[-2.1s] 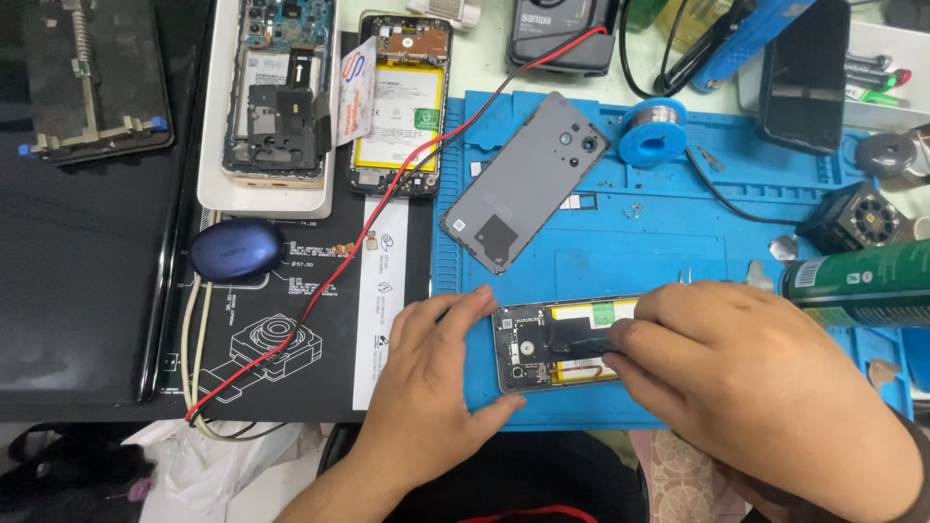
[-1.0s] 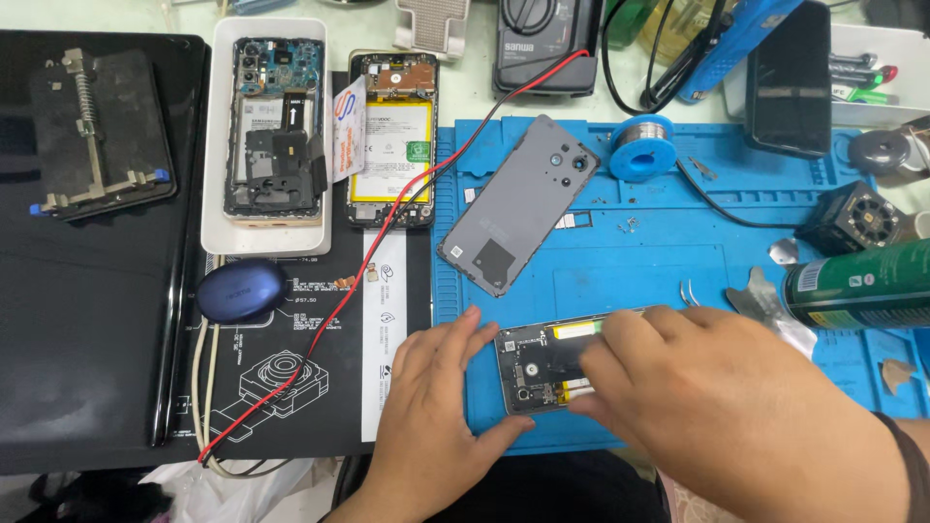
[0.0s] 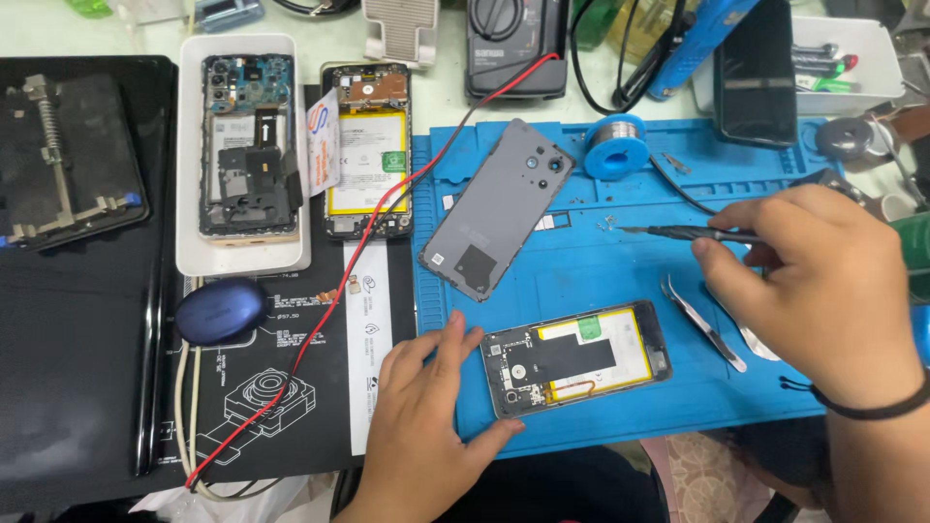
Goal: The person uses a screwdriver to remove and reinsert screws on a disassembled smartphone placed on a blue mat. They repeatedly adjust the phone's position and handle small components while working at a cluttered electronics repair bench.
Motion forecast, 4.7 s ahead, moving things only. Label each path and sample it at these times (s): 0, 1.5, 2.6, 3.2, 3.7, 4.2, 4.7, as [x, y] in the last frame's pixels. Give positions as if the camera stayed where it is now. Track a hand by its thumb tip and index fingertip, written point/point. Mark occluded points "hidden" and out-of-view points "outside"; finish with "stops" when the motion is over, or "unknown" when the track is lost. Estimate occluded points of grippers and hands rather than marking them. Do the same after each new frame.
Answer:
slim dark metal precision screwdriver: [695, 232] [691, 273] [666, 310] [643, 353] [633, 364] [625, 363] [648, 358]
left hand: [514, 426]/[450, 309] [522, 376]/[464, 290] [573, 323]/[556, 229] [594, 384]/[526, 246] [594, 392]/[488, 236] [585, 389]/[496, 241] [531, 447]/[448, 291]
right hand: [704, 244]/[725, 224] [714, 283]/[722, 268] [684, 321]/[690, 307] [677, 349]/[662, 343] [678, 349]/[646, 365] [669, 352]/[636, 369] [687, 374]/[697, 337]

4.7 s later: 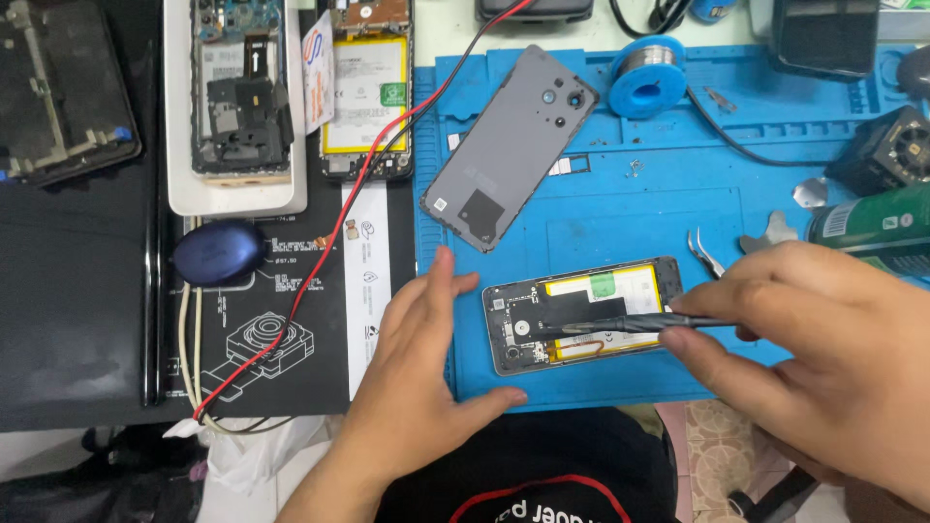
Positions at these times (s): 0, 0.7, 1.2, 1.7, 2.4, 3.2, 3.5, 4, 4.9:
slim dark metal precision screwdriver: [639, 323] [520, 335] hidden hidden hidden [608, 364] [629, 379] [634, 392] [627, 374]
left hand: [515, 403]/[431, 245] [494, 392]/[418, 263] [491, 396]/[414, 266] [492, 398]/[422, 273] [498, 399]/[424, 270] [512, 417]/[496, 372] [534, 410]/[533, 385] [531, 432]/[518, 406] [506, 431]/[405, 274]
right hand: [680, 341]/[694, 303] [557, 357]/[565, 343] [545, 364]/[537, 330] [562, 373]/[525, 340] [535, 365]/[550, 335] [645, 392]/[635, 354] [657, 404]/[655, 365] [657, 413]/[663, 377] [665, 403]/[666, 359]

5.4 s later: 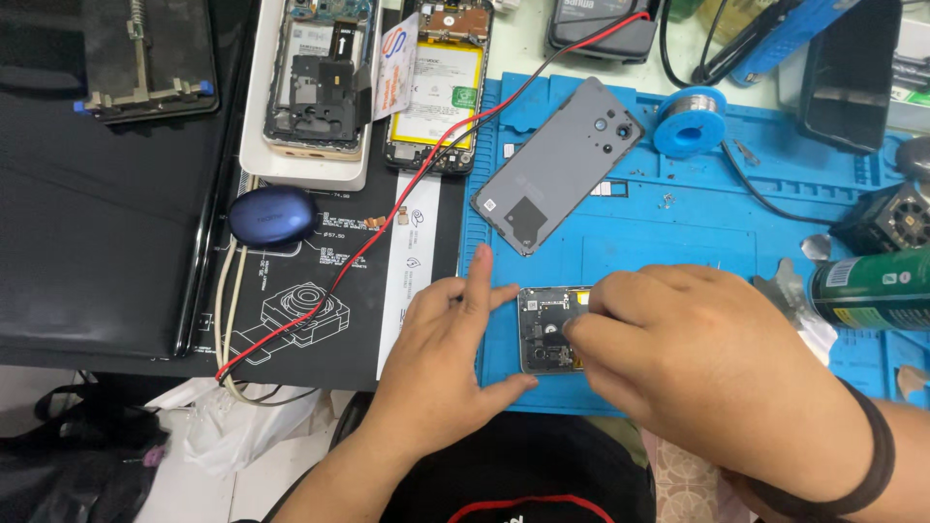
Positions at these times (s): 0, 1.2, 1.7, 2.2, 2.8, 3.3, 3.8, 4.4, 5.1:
slim dark metal precision screwdriver: [570, 328] hidden hidden hidden [752, 203] [733, 202] [708, 280] [677, 323] [661, 329]
left hand: [527, 389]/[477, 245] [624, 302]/[582, 117] unknown

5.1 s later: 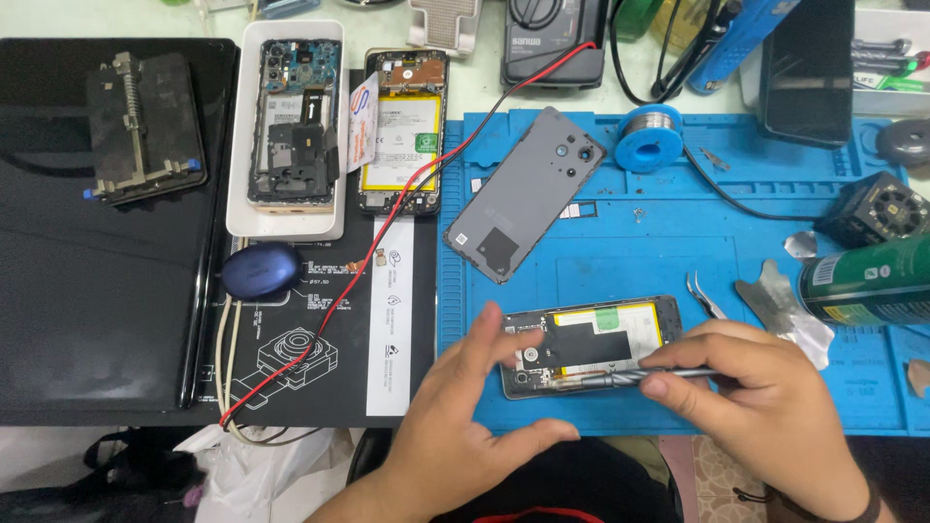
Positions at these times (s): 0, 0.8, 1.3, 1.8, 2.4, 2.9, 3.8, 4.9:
slim dark metal precision screwdriver: [642, 376] [534, 377] hidden hidden hidden hidden [712, 239] [660, 323]
left hand: [558, 431]/[490, 297] [516, 402]/[452, 284] [510, 398]/[454, 284] [504, 400]/[448, 284] [513, 402]/[423, 284] [504, 395]/[421, 285] [517, 398]/[444, 285] [573, 339]/[517, 226]
right hand: [649, 388]/[654, 365] [571, 405]/[572, 383] [555, 416]/[539, 392] [567, 420]/[521, 384] [559, 411]/[555, 387] [543, 431]/[538, 410] [703, 247]/[723, 227] [678, 324]/[670, 316]

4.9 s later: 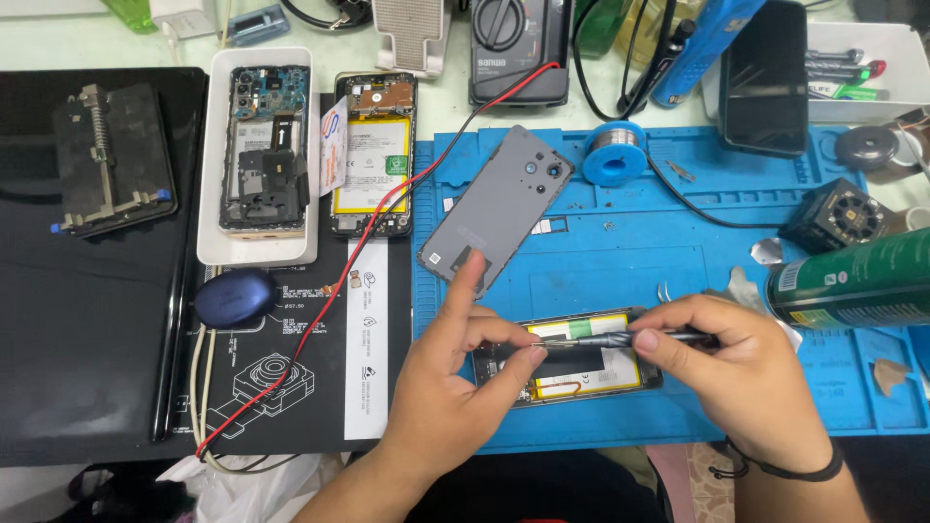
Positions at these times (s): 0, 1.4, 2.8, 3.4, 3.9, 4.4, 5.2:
slim dark metal precision screwdriver: [628, 338] [639, 379] [559, 405] [543, 405] [540, 410] [570, 407] [619, 403]
left hand: [537, 362]/[477, 250] [557, 417]/[480, 280] [495, 426]/[432, 300] [495, 425]/[433, 305] [492, 427]/[437, 308] [497, 426]/[442, 310] [516, 445]/[510, 427]
right hand: [644, 339]/[638, 331] [656, 381]/[649, 370] [605, 465]/[579, 420] [589, 444]/[587, 405] [596, 447]/[580, 417] [592, 457]/[583, 435] [639, 407]/[645, 396]

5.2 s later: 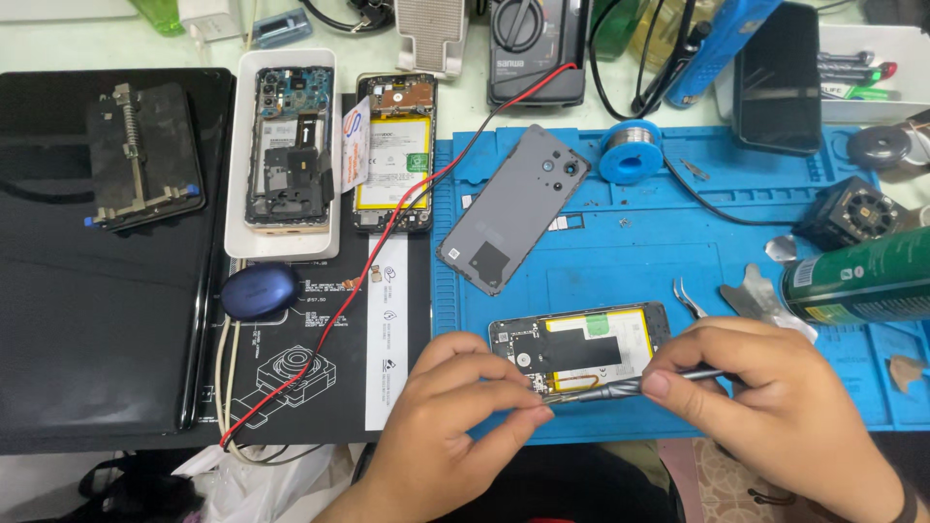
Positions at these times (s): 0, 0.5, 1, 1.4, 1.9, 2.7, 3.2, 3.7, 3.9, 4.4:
slim dark metal precision screwdriver: [636, 385] [622, 391] [619, 401] [628, 389] [544, 393] [536, 393] [532, 393] [530, 388] [529, 385] [678, 235]
left hand: [538, 421]/[533, 403] [542, 417]/[541, 401] [546, 430]/[540, 406] [533, 449]/[451, 291] [516, 415]/[456, 292] [510, 408]/[455, 291] [509, 405]/[451, 287] [509, 404]/[452, 289] stops
right hand: [657, 388]/[662, 378] [645, 388]/[640, 380] [647, 395]/[638, 394] [657, 415]/[665, 382] [591, 436]/[576, 412] [560, 437]/[569, 420] [574, 425]/[591, 421] [558, 436]/[576, 430] [587, 417]/[581, 395] [683, 246]/[703, 233]

